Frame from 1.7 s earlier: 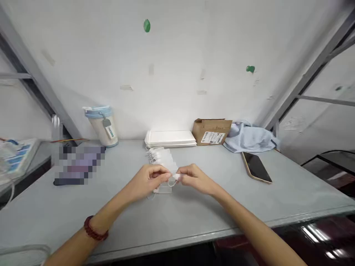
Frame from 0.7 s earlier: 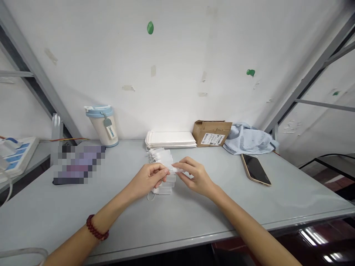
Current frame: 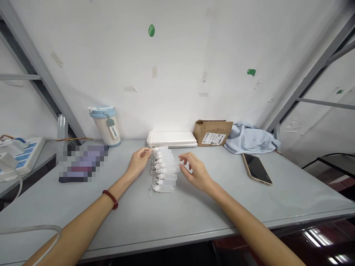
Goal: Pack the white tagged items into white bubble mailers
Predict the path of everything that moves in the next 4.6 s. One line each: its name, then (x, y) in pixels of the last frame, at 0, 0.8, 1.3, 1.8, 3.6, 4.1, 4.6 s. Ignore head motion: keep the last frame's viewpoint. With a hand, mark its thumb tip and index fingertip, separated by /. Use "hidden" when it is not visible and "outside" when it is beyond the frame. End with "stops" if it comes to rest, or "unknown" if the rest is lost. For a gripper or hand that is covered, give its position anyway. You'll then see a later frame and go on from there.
white bubble mailer: (172, 136) (172, 136) (172, 136) (170, 137) (177, 139) (178, 140) (181, 139)
left hand: (154, 149)/(153, 152) (154, 152)/(155, 151) (146, 152)/(145, 147) (145, 154)/(146, 150) unknown
right hand: (182, 165)/(178, 159) (182, 165)/(178, 162) (186, 160)/(183, 160) (182, 144)/(178, 144) (196, 141)/(190, 140) (198, 141)/(192, 141) (202, 141)/(195, 140)

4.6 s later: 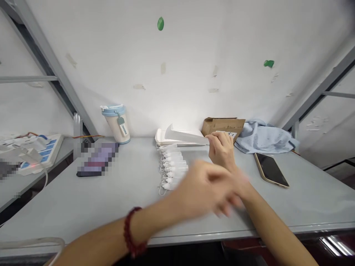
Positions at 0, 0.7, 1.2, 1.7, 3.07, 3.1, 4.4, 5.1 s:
white bubble mailer: (191, 137) (182, 146) (193, 150) (199, 161) (209, 147) (209, 147) (208, 148) (201, 153)
white tagged item with loop: (180, 168) (180, 168) hidden hidden (184, 176) (184, 176) (177, 152) (178, 152)
right hand: (213, 140)/(206, 138) (198, 152)/(188, 152) (189, 162)/(181, 152) (183, 175)/(180, 146) (204, 149)/(199, 139) (204, 149)/(199, 139) (202, 150)/(198, 140) (195, 156)/(189, 144)

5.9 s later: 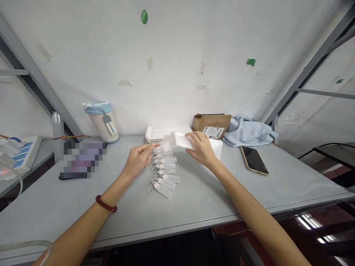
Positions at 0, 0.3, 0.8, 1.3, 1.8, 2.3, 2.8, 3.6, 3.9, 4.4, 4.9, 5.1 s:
white bubble mailer: (194, 144) (199, 140) (198, 141) (197, 141) (194, 145) (189, 149) (199, 139) stops
left hand: (156, 143)/(162, 151) (158, 158)/(157, 161) (156, 164)/(156, 164) (157, 157)/(155, 159) (157, 148)/(155, 150) (158, 156)/(166, 154) (153, 156)/(155, 156) (155, 159)/(156, 159) (155, 158)/(155, 159) (156, 158)/(157, 159) (156, 156)/(156, 158) (157, 154)/(155, 156)
right hand: (189, 147)/(185, 137) (194, 143)/(191, 133) (193, 144)/(190, 134) (193, 145)/(189, 134) (189, 148)/(184, 139) (184, 152)/(177, 142) (193, 142)/(192, 131) stops

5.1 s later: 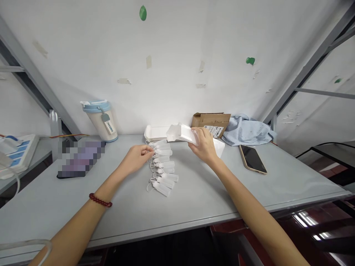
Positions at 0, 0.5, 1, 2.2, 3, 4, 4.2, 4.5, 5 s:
white bubble mailer: (197, 138) (196, 140) (189, 145) (187, 146) (183, 147) (192, 149) (194, 151) (201, 154) (193, 146)
white tagged item with loop: (162, 147) (159, 140) (164, 145) hidden hidden hidden hidden hidden hidden
left hand: (156, 153)/(154, 155) (149, 141)/(149, 143) (157, 147)/(158, 148) (157, 145)/(154, 143) (158, 146)/(155, 159) (163, 155)/(171, 149) (165, 154)/(168, 156) (171, 156)/(168, 164) (167, 153)/(167, 160)
right hand: (191, 142)/(191, 130) (190, 144)/(188, 132) (184, 150)/(180, 137) (184, 150)/(178, 138) (184, 150)/(172, 136) (183, 151)/(175, 150) (183, 151)/(173, 145) (170, 161)/(164, 148) (172, 157)/(161, 150)

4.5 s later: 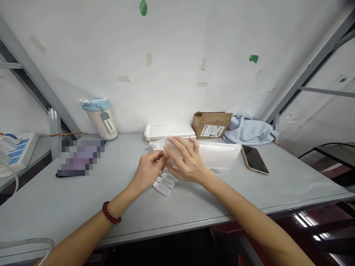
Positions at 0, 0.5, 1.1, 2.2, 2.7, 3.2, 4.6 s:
white bubble mailer: (202, 154) (194, 146) (214, 146) (210, 150) (209, 150) hidden (208, 149)
left hand: (172, 155)/(168, 163) (168, 152)/(167, 160) (159, 144)/(162, 145) stops
right hand: (170, 161)/(164, 148) (173, 156)/(162, 149) (201, 142)/(187, 139) (186, 152)/(190, 154) (190, 154)/(187, 150) unknown

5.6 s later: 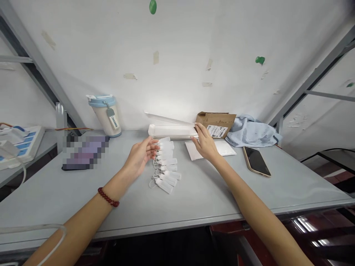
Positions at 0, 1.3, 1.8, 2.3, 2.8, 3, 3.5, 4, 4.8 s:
white bubble mailer: (173, 120) (188, 148) (192, 153) (199, 147) (204, 144) (204, 144) (202, 145) (202, 146) (200, 148)
white tagged item with loop: (169, 161) (169, 161) (169, 161) (169, 161) (169, 161) (169, 161) (169, 162) (172, 160) (167, 142)
left hand: (154, 137)/(158, 142) (169, 148)/(166, 147) (171, 156)/(169, 155) (166, 148)/(162, 151) (162, 160)/(159, 162) (162, 164)/(160, 167) (164, 168)/(161, 171) (165, 157)/(161, 159) (158, 144)/(155, 147)
right hand: (192, 136)/(193, 124) (175, 163)/(173, 139) (175, 168)/(172, 141) (184, 151)/(181, 135) (190, 142)/(188, 131) (190, 142)/(188, 131) (187, 144)/(186, 133) (187, 145)/(185, 135) (184, 149)/(181, 138)

